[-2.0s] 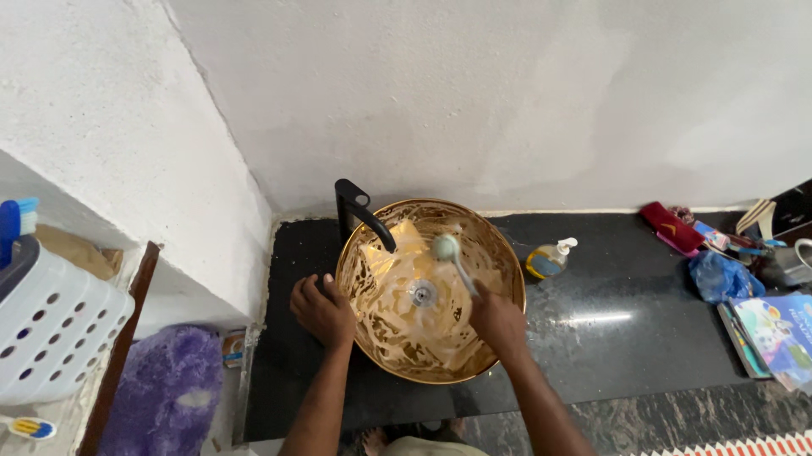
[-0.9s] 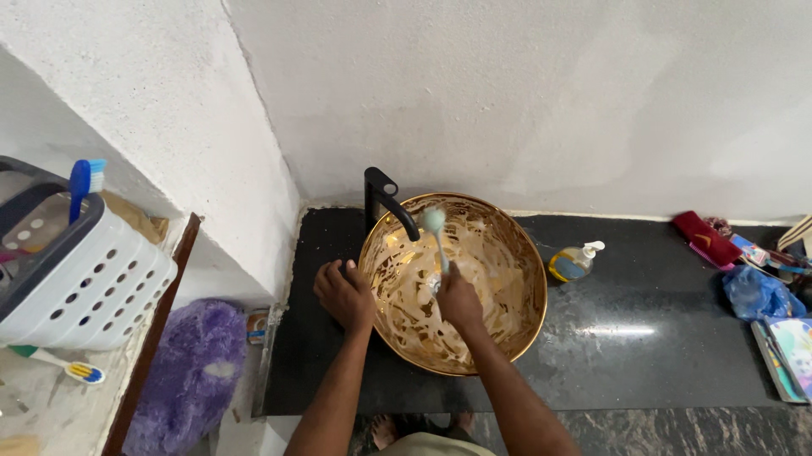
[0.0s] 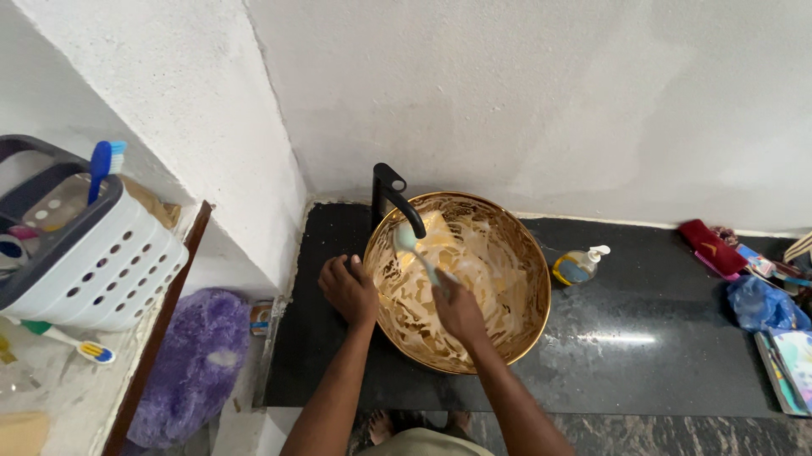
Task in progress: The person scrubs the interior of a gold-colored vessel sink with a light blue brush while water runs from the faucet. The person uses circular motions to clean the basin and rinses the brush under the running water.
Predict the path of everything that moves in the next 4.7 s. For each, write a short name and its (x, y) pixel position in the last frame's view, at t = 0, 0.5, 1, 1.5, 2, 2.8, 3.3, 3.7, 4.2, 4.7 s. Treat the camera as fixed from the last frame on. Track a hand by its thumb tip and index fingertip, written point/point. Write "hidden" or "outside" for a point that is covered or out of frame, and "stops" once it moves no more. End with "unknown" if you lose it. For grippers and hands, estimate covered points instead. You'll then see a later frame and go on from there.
light blue scrub brush: (420, 258) (420, 300) (416, 287) (434, 263) (427, 308) (447, 264) (447, 323) (423, 291) (447, 323) (446, 312)
left hand: (355, 258)/(344, 257) (355, 258)/(345, 257) (355, 260)/(348, 261) (358, 259)/(346, 258) (384, 258)/(363, 250) (376, 252)/(359, 253) (360, 250)/(347, 258) stops
right hand: (433, 285)/(439, 267) (440, 314)/(436, 301) (430, 313)/(432, 291) (443, 288)/(447, 270) (456, 329)/(450, 312) (463, 291)/(466, 271) (483, 341)/(474, 329) (446, 317)/(445, 299) (482, 329)/(485, 341) (479, 324)/(481, 327)

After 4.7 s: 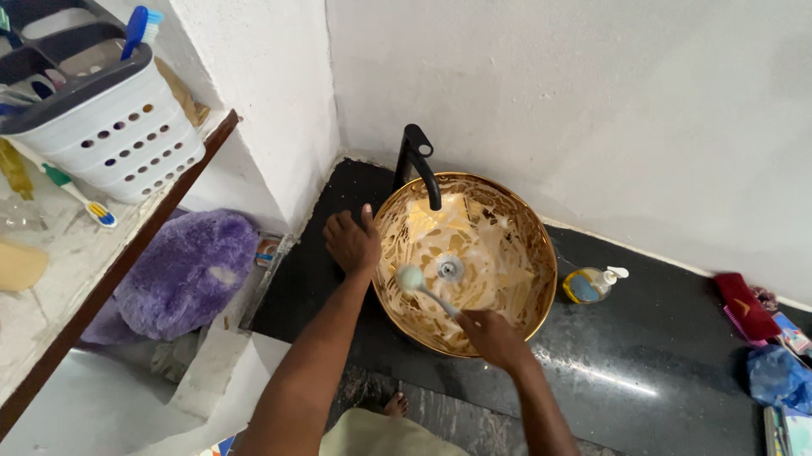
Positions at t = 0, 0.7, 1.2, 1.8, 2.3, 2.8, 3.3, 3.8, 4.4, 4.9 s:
light blue scrub brush: (431, 295) (441, 248) (432, 322) (411, 279) (417, 246) (451, 230) (469, 249) (475, 228) (462, 223) (476, 225)
right hand: (460, 315)/(462, 320) (451, 275)/(453, 259) (462, 342)/(454, 327) (435, 301)/(433, 287) (427, 272)/(430, 257) (446, 270)/(453, 249) (472, 286)/(477, 265) (479, 264)/(484, 247) (474, 254)/(475, 238) (487, 253)/(487, 238)

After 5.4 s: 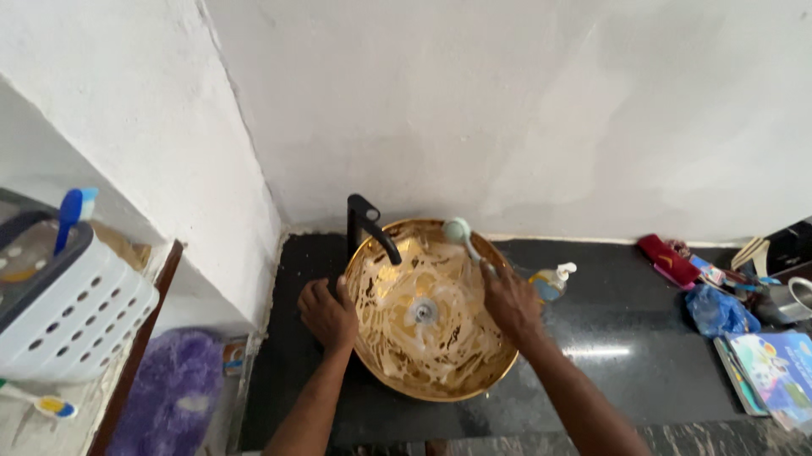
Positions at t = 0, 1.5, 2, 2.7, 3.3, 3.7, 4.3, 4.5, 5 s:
light blue scrub brush: (471, 250) (407, 250) (412, 255) (377, 284) (376, 296) (393, 285) (380, 272) (381, 287) (373, 314)
left hand: (342, 278)/(325, 281) (340, 275)/(323, 277) (338, 276)/(323, 277) (334, 276)/(323, 279) (334, 276)/(325, 281) (331, 278)/(324, 281) (327, 277)/(322, 280) (327, 278)/(321, 281) (298, 299)/(312, 302)
right hand: (491, 278)/(482, 259) (425, 290)/(425, 272) (426, 290)/(431, 272) (378, 319)/(387, 301) (377, 327)/(385, 311) (387, 304)/(395, 291) (383, 307)/(391, 291) (394, 320)/(398, 303) (388, 348)/(392, 330)

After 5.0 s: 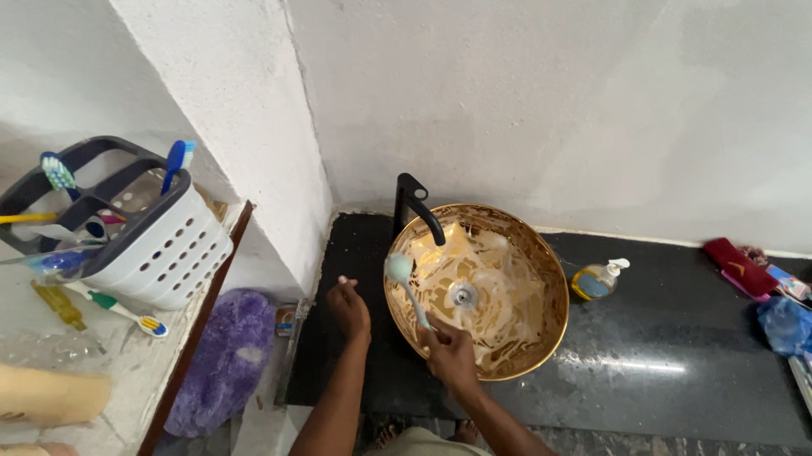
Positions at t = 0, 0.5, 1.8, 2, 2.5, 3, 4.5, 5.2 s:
light blue scrub brush: (411, 296) (422, 273) (460, 348) (461, 338) (455, 308) (453, 320) (504, 279) (475, 251)
left hand: (343, 279)/(355, 284) (353, 277)/(362, 282) (397, 264)/(382, 256) (394, 260)/(380, 255) (389, 261)/(378, 262) (392, 261)/(382, 266) (495, 301)/(491, 284) (471, 295)/(470, 260)
right hand: (424, 330)/(429, 314) (423, 295)/(431, 283) (484, 363)/(479, 347) (489, 353)/(489, 337) (473, 326)/(464, 317) (476, 337)/(468, 322) (565, 289)/(588, 279) (563, 289)/(579, 285)

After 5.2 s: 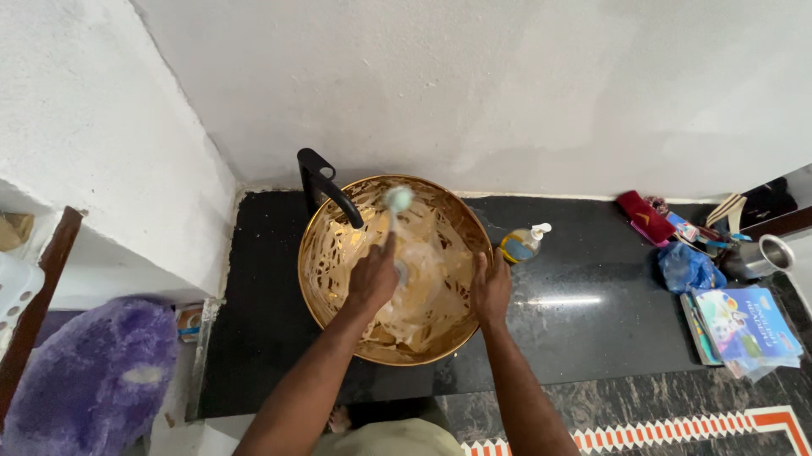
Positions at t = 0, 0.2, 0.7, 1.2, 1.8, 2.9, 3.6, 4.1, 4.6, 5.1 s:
light blue scrub brush: (393, 222) (388, 230) (420, 273) (391, 238) (397, 245) (429, 294) (438, 251) (455, 264) (446, 259) (454, 239)
left hand: (392, 268)/(388, 232) (392, 273)/(387, 238) (413, 298)/(417, 274) (389, 275)/(391, 246) (388, 278)/(392, 253) (413, 317)/(428, 288) (426, 284)/(431, 255) (448, 294)/(449, 269) (441, 280)/(442, 255) (445, 271)/(446, 244)
right hand: (482, 255)/(498, 248) (485, 251)/(499, 246) (484, 250)/(488, 255) (479, 251)/(490, 261) (479, 250)/(490, 260) (483, 248)/(490, 260) (510, 249)/(488, 256) stops

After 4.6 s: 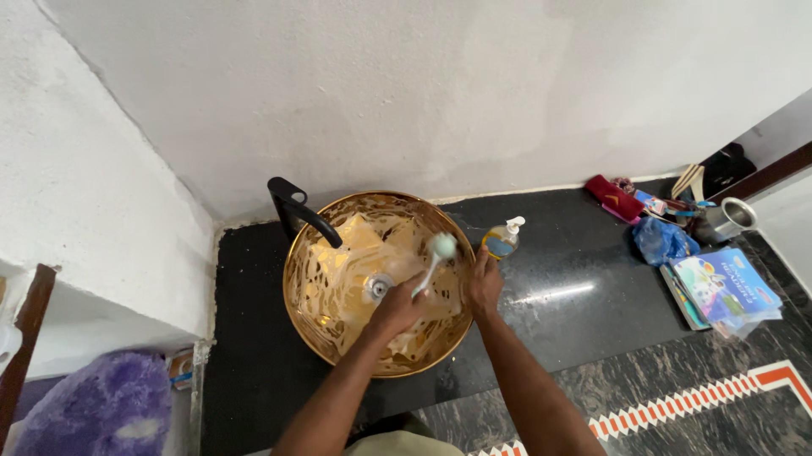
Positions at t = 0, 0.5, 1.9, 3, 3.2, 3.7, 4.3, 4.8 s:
light blue scrub brush: (431, 267) (436, 247) (420, 234) (449, 320) (454, 297) (489, 266) (472, 276) (495, 294)
left hand: (429, 289)/(427, 264) (432, 279)/(429, 253) (421, 264)/(416, 238) (443, 341)/(449, 312) (442, 328)/(440, 332) (392, 308)/(383, 300) (319, 283)/(285, 276) (308, 284)/(276, 286)
right hand: (484, 248)/(479, 254) (486, 247)/(481, 254) (498, 251)/(490, 254) (523, 333)/(508, 329) (473, 350)/(463, 346) (522, 302)/(515, 280) (506, 287)/(487, 278) (541, 293)/(525, 287)

